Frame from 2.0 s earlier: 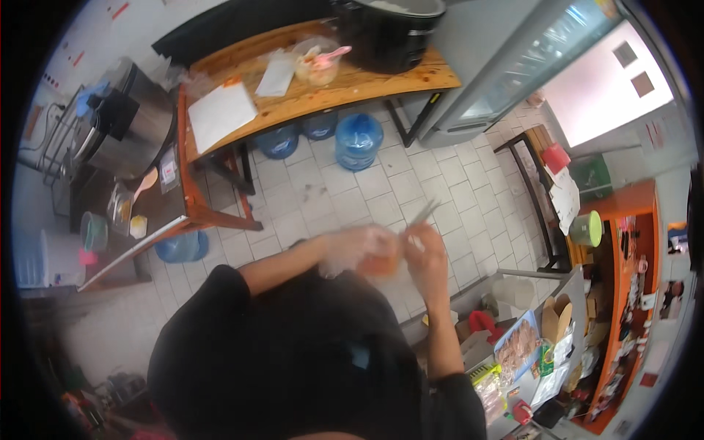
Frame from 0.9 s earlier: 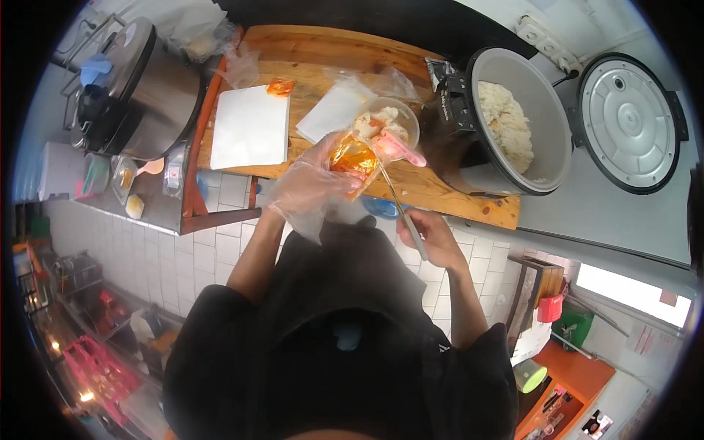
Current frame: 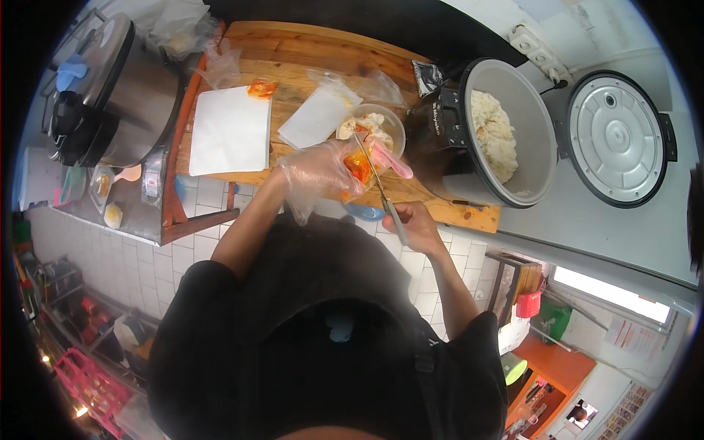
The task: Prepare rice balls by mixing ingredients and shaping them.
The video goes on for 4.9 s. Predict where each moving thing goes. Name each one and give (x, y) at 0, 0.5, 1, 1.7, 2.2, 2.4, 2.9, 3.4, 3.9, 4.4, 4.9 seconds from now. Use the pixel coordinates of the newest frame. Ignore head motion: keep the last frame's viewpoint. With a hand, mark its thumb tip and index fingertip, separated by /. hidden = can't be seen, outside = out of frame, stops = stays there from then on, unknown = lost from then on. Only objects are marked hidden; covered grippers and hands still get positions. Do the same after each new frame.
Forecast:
metal scissors: (383, 194) (404, 202) (424, 209) (415, 185) stops
clear packet of orange sauce: (357, 166) (377, 167) (365, 139) (338, 120) (356, 116) (360, 124) (360, 126) (360, 92) (380, 87) stops
pink rice paddle: (387, 158) (387, 158) (387, 158) (387, 158) (387, 158) (387, 158) (387, 158) (387, 158) (371, 153) (372, 150) (382, 144)
left hand: (357, 185)/(373, 128) (376, 180)/(392, 161) (363, 138)/(372, 132) (347, 130)/(350, 121) (362, 128)/(360, 118) (363, 130)/(359, 126) (352, 132)/(349, 128) (363, 99)/(358, 87) (372, 113)/(380, 107) (365, 118)/(379, 112) (361, 124)/(370, 117)
right hand: (380, 218)/(382, 218) (391, 209)/(400, 219) (404, 222)/(407, 224) (399, 215)/(413, 206) (395, 248)/(402, 247) (391, 254)/(397, 253) (393, 251)/(399, 249) (398, 193)/(405, 183) (383, 170)/(392, 158) (375, 161)/(388, 147) (388, 152)/(395, 148)

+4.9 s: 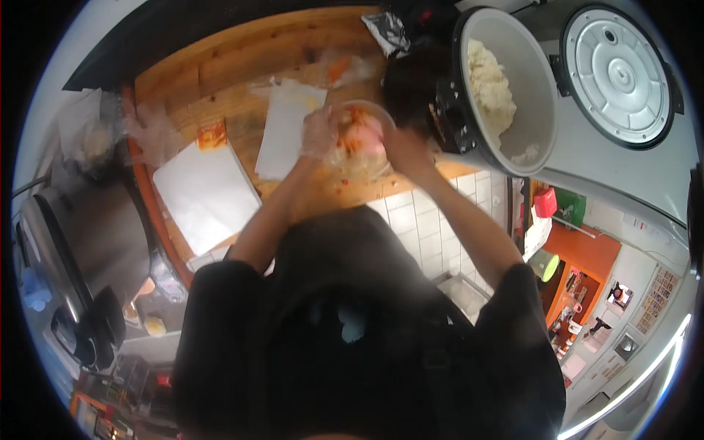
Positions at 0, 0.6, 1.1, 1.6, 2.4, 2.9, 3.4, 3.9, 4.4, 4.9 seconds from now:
pink rice paddle: (370, 136) (359, 147) (360, 120) (360, 130) (373, 142) (356, 130) (375, 147) (358, 128) (370, 151) (355, 132)
clear plastic bowl of rice: (360, 139) (359, 135) (363, 132) (361, 135) (362, 134) (365, 128) (365, 126) (367, 126) (365, 128) (367, 121)
right hand: (379, 143)/(384, 132) (374, 155)/(372, 133) (376, 124)/(377, 110) (374, 131)/(380, 129) (384, 140)/(383, 131) (377, 133)/(370, 114) (385, 141)/(379, 121) (374, 129)/(373, 116) (381, 151)/(375, 131) (371, 132)/(370, 121)

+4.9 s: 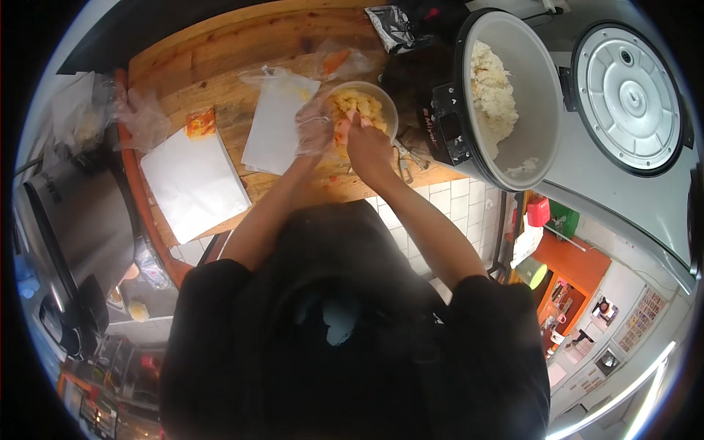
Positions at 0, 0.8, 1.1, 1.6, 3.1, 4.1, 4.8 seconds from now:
pink rice paddle: (345, 130) (347, 117) (342, 122) (355, 140) (352, 137) (342, 177) hidden
clear plastic bowl of rice: (359, 119) (352, 118) (353, 118) (355, 116) (350, 122) (344, 129) (344, 129)
left hand: (327, 101)/(330, 89) (323, 99)/(329, 84) (329, 96)/(335, 84) (320, 100)/(326, 84) (321, 96)/(327, 83) (218, 213)/(188, 196) (286, 347)/(279, 337)
right hand: (362, 130)/(362, 119) (366, 119)/(366, 101) (364, 132)/(361, 108) (369, 136)/(371, 120) (366, 137)/(366, 116) (263, 243)/(250, 217) (274, 261)/(266, 250)

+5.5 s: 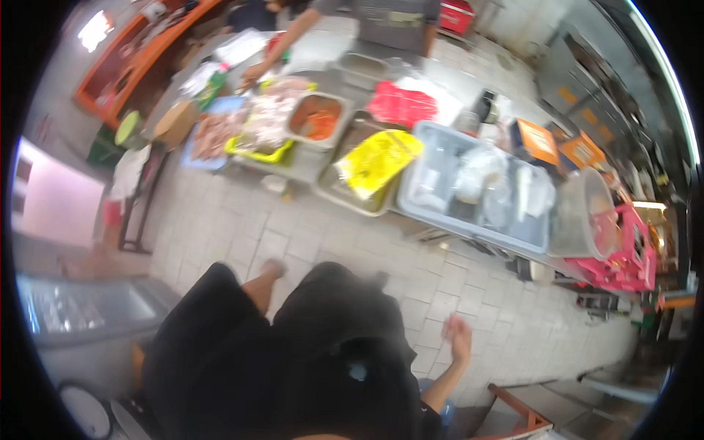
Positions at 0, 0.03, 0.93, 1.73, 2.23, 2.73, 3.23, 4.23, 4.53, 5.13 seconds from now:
clear packet of orange sauce: hidden hidden hidden (511, 164) (536, 156) (438, 129) (248, 307) (130, 230) (113, 203) (118, 166)
left hand: (294, 267)/(291, 267) (283, 271)/(281, 270) (316, 262)/(316, 263) (328, 293)/(324, 295) (347, 309)/(346, 309) (302, 289)/(287, 282) (257, 309)/(239, 293) (127, 228)/(127, 225) (110, 199)/(111, 197) (115, 165)/(116, 162)
right hand: (448, 329)/(443, 328) (467, 304)/(461, 303) (524, 169)/(524, 166) (519, 161)/(526, 155) (542, 150)/(543, 147) (452, 131)/(449, 128) (232, 287)/(230, 284) (234, 36)/(254, 16) (258, 11)/(271, 2) outside

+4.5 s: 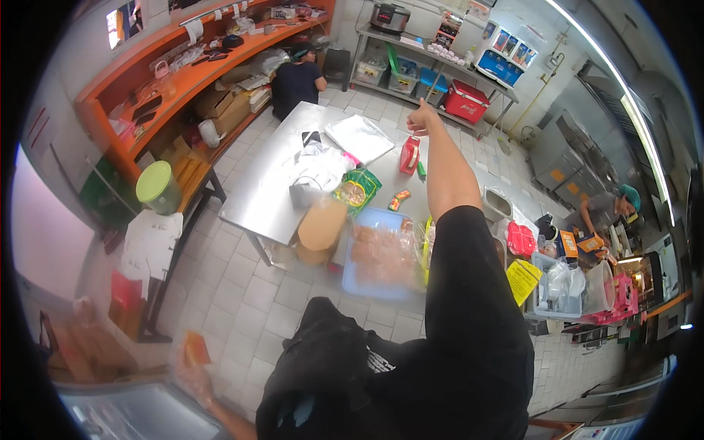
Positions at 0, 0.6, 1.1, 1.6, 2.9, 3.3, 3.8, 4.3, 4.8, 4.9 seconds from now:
clear packet of orange sauce: (196, 350) (190, 291) (197, 262) (291, 282) outside outside stops
left hand: (190, 346)/(184, 338) (184, 288)/(181, 280) (195, 256)/(199, 247) (288, 277)/(296, 266) outside outside outside outside outside outside
right hand: (410, 112)/(418, 103) (401, 80)/(413, 67) (384, 209)/(382, 199) (352, 374)/(360, 359) outside outside outside outside stops

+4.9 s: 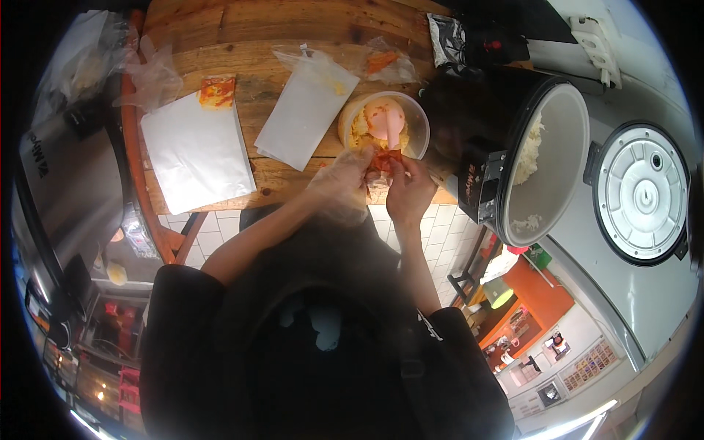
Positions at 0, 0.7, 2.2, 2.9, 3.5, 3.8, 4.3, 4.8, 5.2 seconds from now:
clear packet of orange sauce: (384, 164) (395, 161) (376, 143) (383, 143) (255, 45) (248, 38) (202, 50) stops
pink rice paddle: (386, 122) (386, 122) (386, 122) (386, 122) (389, 124) (390, 124) (393, 125) (386, 152) (385, 147)
left hand: (377, 170)/(376, 157) (367, 170)/(375, 148) (379, 179)/(378, 168) (382, 174)/(380, 173) (255, 250)/(247, 232) (254, 254)/(244, 235) (292, 160)/(290, 140) (363, 104)/(373, 88) (359, 101)/(372, 83)
right hand: (397, 158)/(397, 154) (404, 154)/(396, 152) (376, 145)/(381, 144) (386, 153)/(386, 144) (251, 15)/(266, 14) (236, 17)/(251, 16) (398, 136)/(416, 126) (395, 161)/(395, 140) (399, 142)/(410, 130)

